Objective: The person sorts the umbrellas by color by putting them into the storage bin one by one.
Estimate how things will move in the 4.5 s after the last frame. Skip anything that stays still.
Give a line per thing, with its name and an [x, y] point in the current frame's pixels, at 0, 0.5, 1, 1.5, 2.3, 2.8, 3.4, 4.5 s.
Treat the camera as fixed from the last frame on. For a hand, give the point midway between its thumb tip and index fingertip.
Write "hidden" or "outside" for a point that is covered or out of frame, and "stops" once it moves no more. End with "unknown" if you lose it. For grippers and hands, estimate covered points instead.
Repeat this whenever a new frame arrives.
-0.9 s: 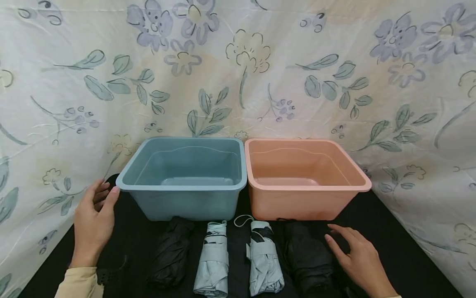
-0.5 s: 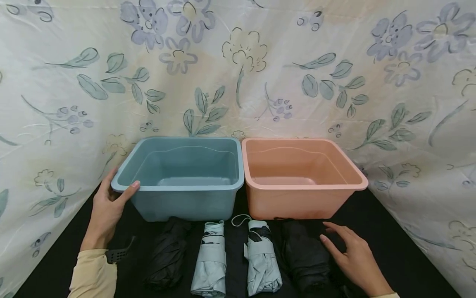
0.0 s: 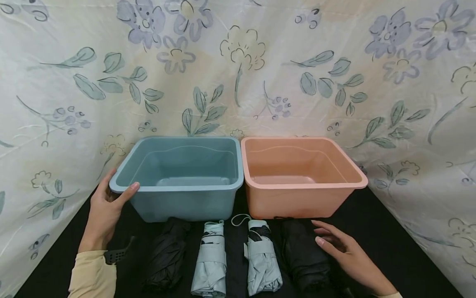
black folded umbrella: [305, 257] [305, 257] [304, 256] [305, 255] [318, 251] [322, 248] [318, 205] [275, 155]
right hand: [315, 230] [299, 241] [296, 242] [298, 242] [312, 234] [316, 230] [314, 188] [271, 141]

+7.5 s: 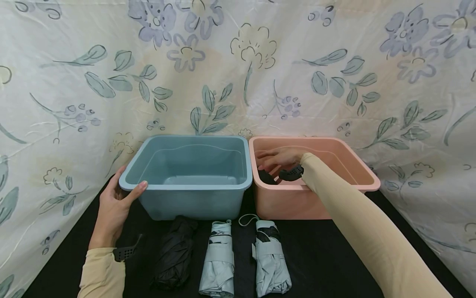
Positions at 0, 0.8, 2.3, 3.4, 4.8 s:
right hand: [259, 162] [265, 154] [275, 220] [265, 244] [255, 248]

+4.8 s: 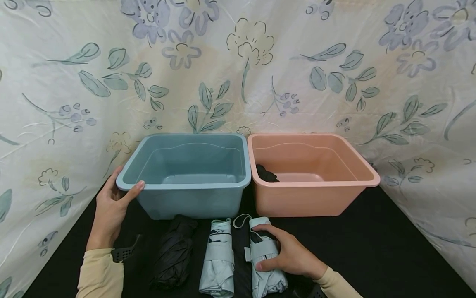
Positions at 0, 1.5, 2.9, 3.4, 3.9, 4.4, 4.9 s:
light blue folded umbrella: [266, 259] [259, 223] [178, 159] [162, 161] [152, 164] [149, 167] [150, 169]
right hand: [255, 246] [250, 205] [173, 144] [159, 146] [152, 148] [149, 152] [147, 155]

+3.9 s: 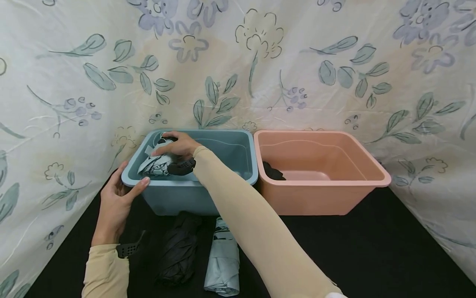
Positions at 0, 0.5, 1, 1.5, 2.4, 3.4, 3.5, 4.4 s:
light blue folded umbrella: [157, 160] [154, 163] [155, 165] [161, 170] hidden [186, 176] stops
right hand: [157, 144] [154, 148] [152, 151] [153, 155] [157, 147] [181, 156] [187, 161] [232, 227]

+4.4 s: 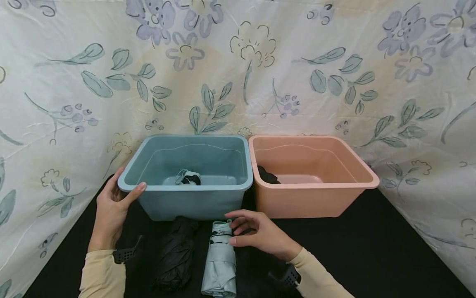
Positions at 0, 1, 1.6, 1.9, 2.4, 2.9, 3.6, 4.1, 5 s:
right hand: [229, 229] [225, 243] [219, 248] [217, 247] [214, 254] [213, 255] [212, 258] [213, 253] [216, 242]

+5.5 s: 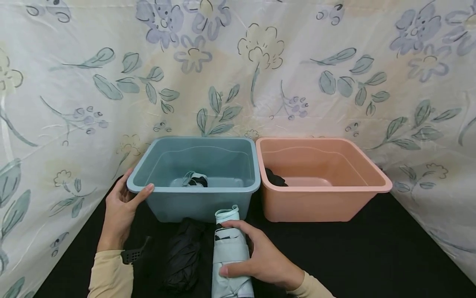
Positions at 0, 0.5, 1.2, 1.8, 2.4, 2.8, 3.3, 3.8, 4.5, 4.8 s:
light blue folded umbrella: [231, 257] [223, 225] [198, 170] [179, 162] [169, 165] [167, 167] [165, 169] [161, 171] hidden hidden
right hand: [223, 244] [213, 213] [190, 156] [174, 148] [164, 151] [163, 154] [160, 156] stops

